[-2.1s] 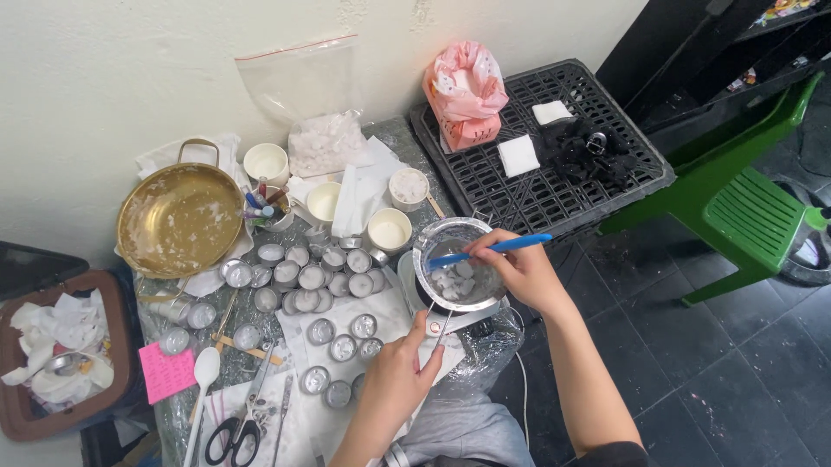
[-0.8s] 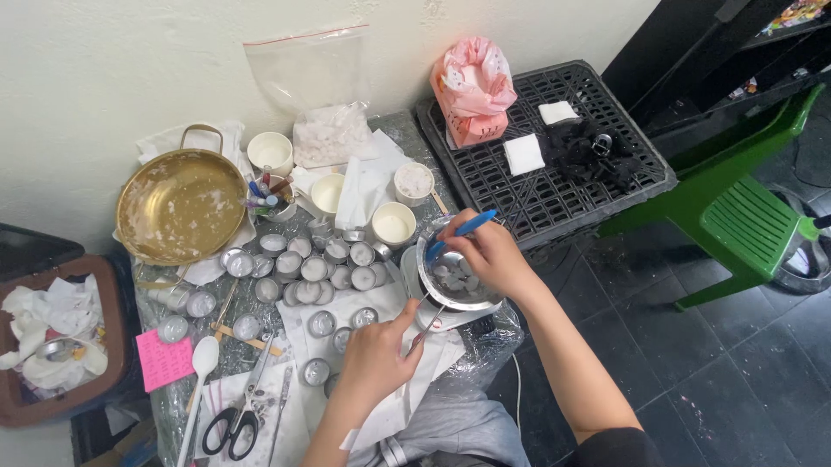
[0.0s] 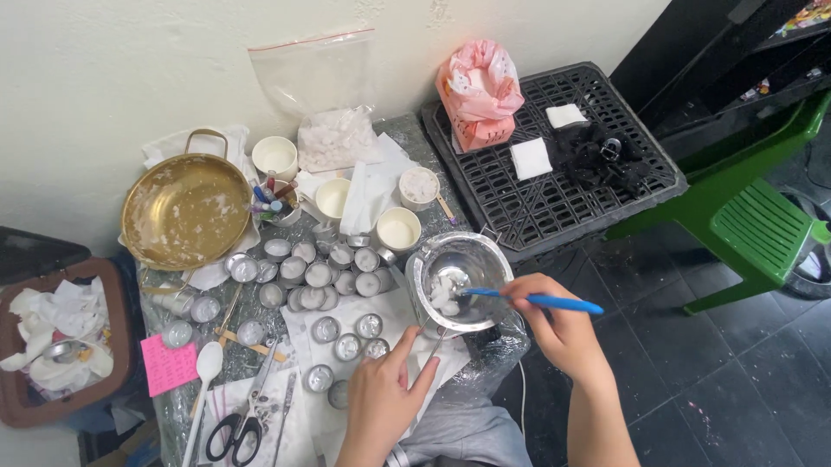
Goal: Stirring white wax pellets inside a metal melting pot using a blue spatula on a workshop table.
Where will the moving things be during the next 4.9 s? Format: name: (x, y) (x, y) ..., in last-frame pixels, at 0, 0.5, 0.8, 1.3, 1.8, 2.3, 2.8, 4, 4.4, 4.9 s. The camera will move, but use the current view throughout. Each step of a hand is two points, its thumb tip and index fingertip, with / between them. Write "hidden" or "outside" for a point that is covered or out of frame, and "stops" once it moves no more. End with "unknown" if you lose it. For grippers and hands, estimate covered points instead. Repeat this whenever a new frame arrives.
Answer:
blue spatula: (530, 298) (491, 299) (501, 303) (503, 304) (507, 294) (497, 294) (528, 292) (498, 277) stops
left hand: (434, 364)/(420, 326) (438, 378)/(420, 334) (442, 386)/(420, 331) (419, 387)/(409, 338) (416, 394)/(403, 343) (410, 380)/(398, 342) (404, 380)/(393, 342) (431, 370)/(413, 329) stops
right hand: (521, 298)/(515, 298) (481, 301)/(482, 293) (492, 304)/(491, 300) (497, 313)/(506, 303) (505, 311)/(510, 297) (510, 289)/(509, 287) (549, 314)/(543, 307) (517, 294)/(519, 279) (511, 316)/(509, 307) (510, 313)/(508, 302)

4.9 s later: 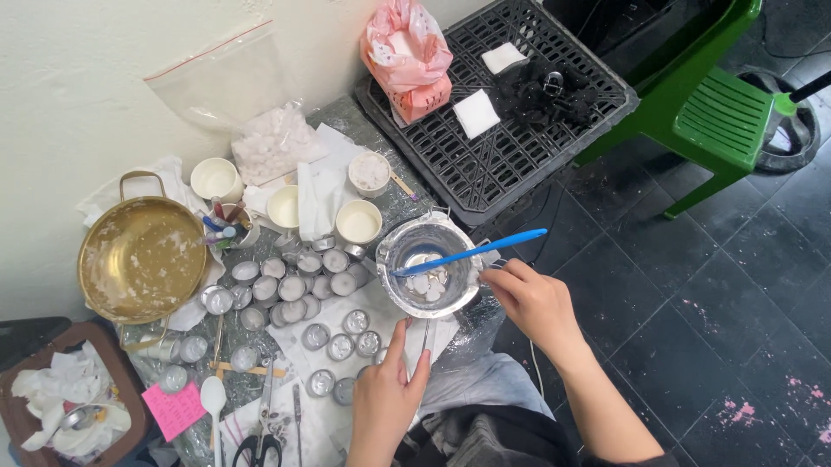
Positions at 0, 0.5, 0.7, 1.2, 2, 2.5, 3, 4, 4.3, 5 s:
blue spatula: (471, 252) (471, 252) (471, 252) (471, 252) (468, 258) (455, 261) (470, 261) (499, 278) (466, 261) (464, 266)
left hand: (425, 357)/(402, 322) (423, 355)/(399, 317) (421, 355)/(400, 315) (416, 355)/(396, 315) (419, 353)/(399, 313) (418, 354)/(397, 317) (417, 353)/(398, 314) (429, 361)/(391, 307) (430, 361)/(400, 312) (414, 368)/(394, 324)
right hand: (490, 286)/(485, 276) (492, 285)/(484, 272) (497, 285)/(480, 276) (500, 285)/(482, 274) (493, 281)/(484, 273) (481, 265)/(464, 258) (497, 267)/(490, 254) (536, 262)/(527, 270) (489, 253)/(484, 259) (483, 252)/(478, 256)

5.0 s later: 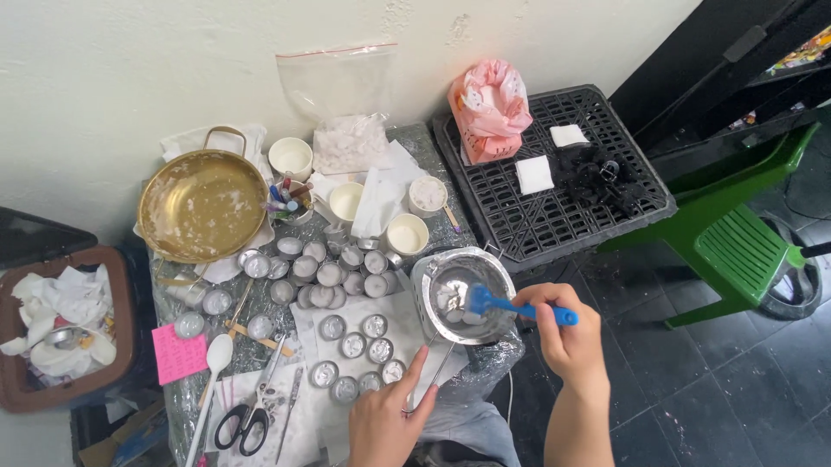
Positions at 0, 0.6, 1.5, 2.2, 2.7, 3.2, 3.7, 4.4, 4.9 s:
blue spatula: (519, 307) (509, 319) (508, 304) (518, 331) (522, 318) (503, 316) (527, 327) (517, 325) (487, 318)
right hand: (540, 301)/(533, 303) (535, 307)/(528, 313) (528, 300)/(524, 301) (540, 310)/(528, 323) (544, 299)/(533, 310) (520, 316)/(516, 318) (556, 305)/(545, 325) (540, 306)/(528, 322) (498, 317)/(497, 323)

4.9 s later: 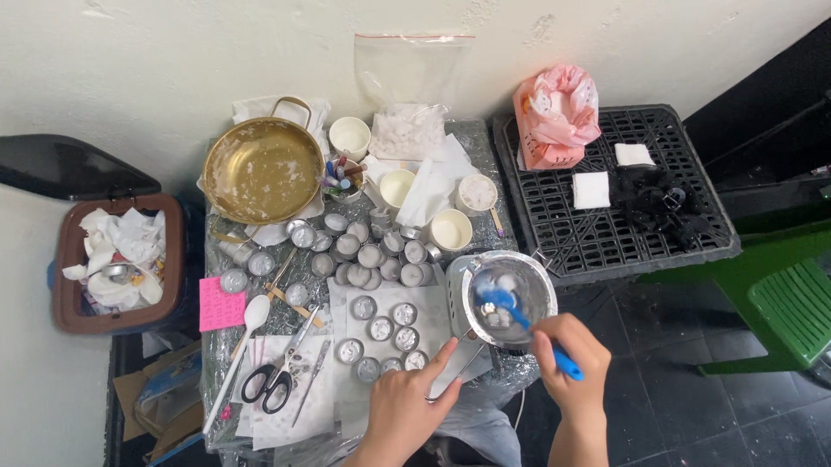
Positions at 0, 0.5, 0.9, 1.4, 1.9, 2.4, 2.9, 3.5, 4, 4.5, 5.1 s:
blue spatula: (527, 326) (550, 345) (538, 325) (548, 345) (561, 339) (547, 320) (543, 338) (543, 336) (567, 344) (556, 328) (564, 334)
right hand: (539, 327)/(537, 332) (578, 331)/(563, 347) (556, 324)/(549, 328) (570, 334)/(562, 348) (587, 323)/(570, 335) (575, 316)/(562, 320) (568, 323)/(555, 332) (564, 322)/(551, 329) (596, 321)/(578, 339) (581, 313)/(565, 324) (593, 314)/(574, 333)

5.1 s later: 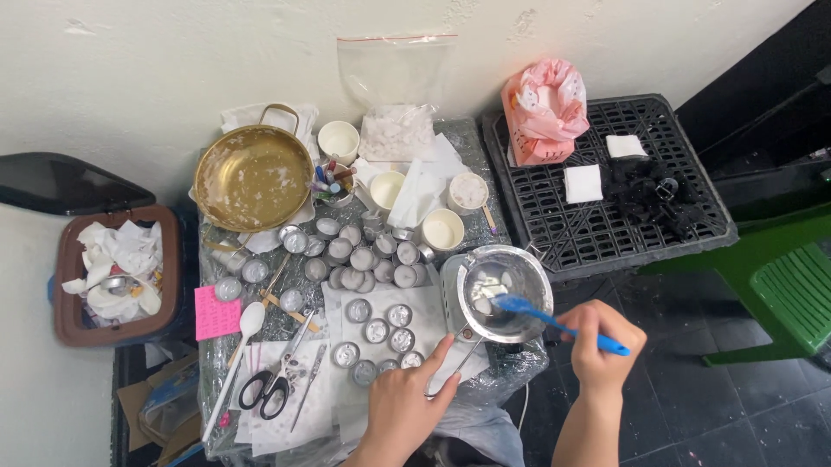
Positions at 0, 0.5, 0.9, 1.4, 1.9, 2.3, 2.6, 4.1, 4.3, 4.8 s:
blue spatula: (558, 324) (538, 308) (560, 332) (553, 317) (540, 310) (558, 323) (561, 332) (535, 322) (562, 332) (551, 319)
right hand: (586, 303)/(568, 323) (559, 303)/(551, 311) (585, 308)/(570, 329) (577, 300)/(563, 317) (557, 302)/(552, 312) (576, 306)/(566, 323) (587, 310)/(570, 331) (550, 306)/(541, 317) (586, 303)/(571, 328) (569, 296)/(553, 313)

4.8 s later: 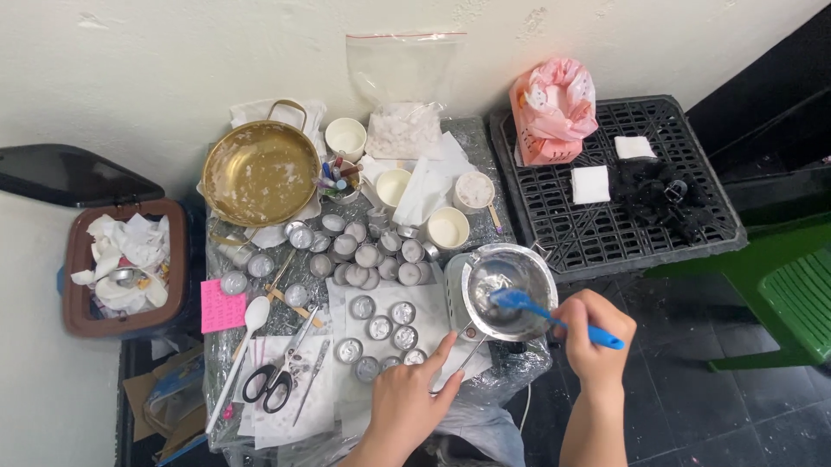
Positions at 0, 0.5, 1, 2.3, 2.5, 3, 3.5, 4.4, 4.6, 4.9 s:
blue spatula: (556, 319) (539, 309) (539, 320) (548, 324) (533, 312) (549, 312) (567, 316) (572, 313) (562, 313) (574, 312)
left hand: (460, 374)/(453, 332) (460, 375)/(452, 332) (460, 376)/(453, 333) (460, 375)/(452, 333) (459, 374)/(452, 331) (459, 374)/(452, 332) (459, 374)/(452, 331) (428, 363)/(418, 321) (420, 358)/(411, 318) (424, 364)/(418, 329)
right hand: (574, 296)/(558, 313) (536, 307)/(548, 308) (540, 312)/(546, 318) (549, 314)/(552, 323) (528, 310)/(539, 312) (542, 305)/(553, 311) (577, 298)/(569, 311) (607, 293)/(591, 306) (593, 290)/(579, 309) (611, 287)/(592, 306)

